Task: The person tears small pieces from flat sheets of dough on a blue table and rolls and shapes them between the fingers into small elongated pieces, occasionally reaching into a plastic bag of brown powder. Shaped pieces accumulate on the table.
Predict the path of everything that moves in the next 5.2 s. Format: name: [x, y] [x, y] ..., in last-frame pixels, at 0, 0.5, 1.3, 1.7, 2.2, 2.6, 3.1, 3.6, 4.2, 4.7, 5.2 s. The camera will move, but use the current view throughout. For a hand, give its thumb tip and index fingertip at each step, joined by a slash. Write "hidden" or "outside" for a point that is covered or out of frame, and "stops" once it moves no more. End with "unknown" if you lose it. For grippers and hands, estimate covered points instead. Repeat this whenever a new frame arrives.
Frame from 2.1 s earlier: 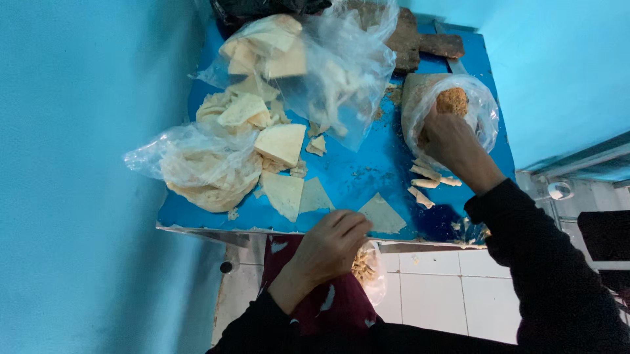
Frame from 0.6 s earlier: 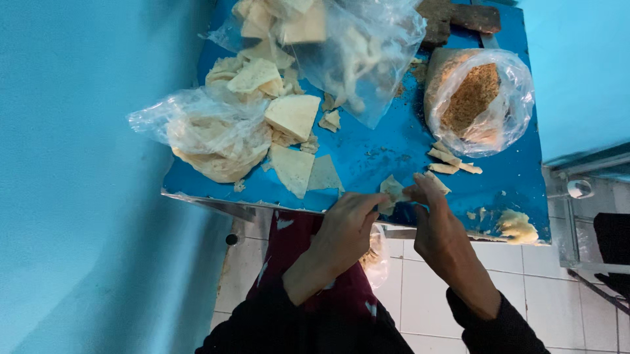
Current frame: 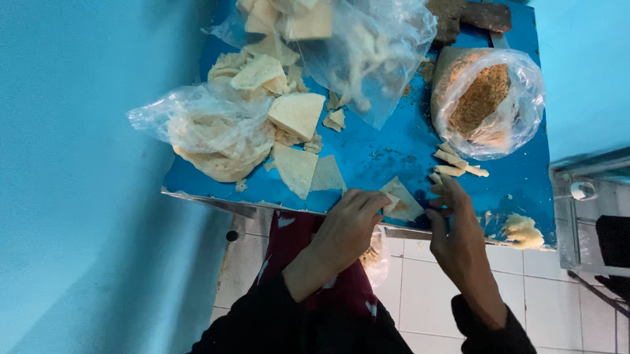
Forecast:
thin triangular dough wrapper: [400, 201] [398, 198] [392, 193] [394, 191] [392, 191] [394, 186] [393, 203] [402, 177] [456, 154] stops
thin triangular dough wrapper: [327, 174] [327, 174] [327, 174] [327, 174] [327, 174] [327, 174] [327, 174] [327, 174] [327, 174] [307, 164] [402, 157]
left hand: [379, 219]/[387, 201] [380, 217]/[389, 205] [378, 209]/[384, 200] [376, 209]/[384, 200] [377, 190]/[382, 189] [378, 200]/[380, 194] [375, 224]/[378, 200] [316, 171]/[307, 164] [300, 166]/[295, 164] [288, 164]/[282, 162] [293, 161]/[295, 144]
right hand: [428, 210]/[443, 175] [419, 211]/[431, 174] [399, 216]/[402, 181] [403, 206]/[409, 161] [403, 196]/[408, 147] [405, 198]/[408, 164] [410, 217]/[404, 188] [412, 184]/[425, 157] [392, 185]/[399, 150] [320, 182]/[316, 145] [416, 175]/[418, 143]

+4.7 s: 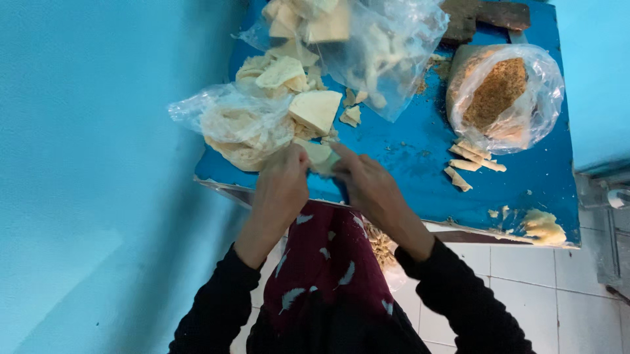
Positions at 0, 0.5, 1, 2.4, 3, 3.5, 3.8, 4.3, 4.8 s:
thin triangular dough wrapper: [324, 159] [417, 152] [400, 196] [400, 199] [404, 195] [401, 195] [398, 198] stops
small dough scrap: [351, 115] [351, 115] [351, 115] [351, 115] [351, 115] [351, 115] [353, 115] [389, 168] [391, 180]
left hand: [307, 162]/[301, 160] [311, 157]/[314, 141] [378, 218]/[382, 206] [384, 223]/[395, 209] [385, 221]/[392, 210] [382, 221]/[388, 211] [385, 221]/[390, 211] [378, 178]/[371, 159] [382, 183]/[383, 165]
right hand: [337, 179]/[333, 143] [432, 171]/[433, 138] [565, 274]/[538, 237] [430, 199]/[402, 178] [471, 185]/[471, 156] [412, 146]/[412, 119] [376, 143]/[360, 127] [403, 169]/[414, 145] [404, 186]/[410, 155]

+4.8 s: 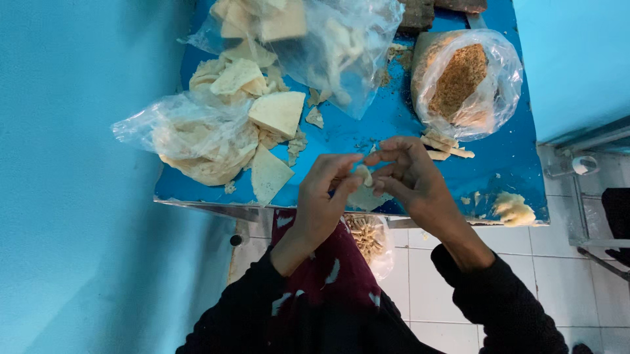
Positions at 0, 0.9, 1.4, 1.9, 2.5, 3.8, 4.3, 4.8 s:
thin triangular dough wrapper: [368, 198] [368, 198] [375, 186] [377, 190] stops
small dough scrap: [364, 176] [378, 188] [382, 193] [380, 202] stops
left hand: [357, 178]/[356, 160] [374, 194]/[370, 180] [373, 201]/[374, 197] [366, 212]/[370, 206] [356, 191]/[357, 185] [358, 197]/[349, 194] [359, 201]/[349, 186] [350, 186]/[342, 177]
right hand: [378, 179]/[382, 147] [387, 192]/[388, 155] [388, 197]/[393, 164] [443, 140]/[453, 123] [432, 103]/[453, 54] [401, 199]/[397, 174] [456, 140]/[472, 122] [438, 93]/[452, 48]

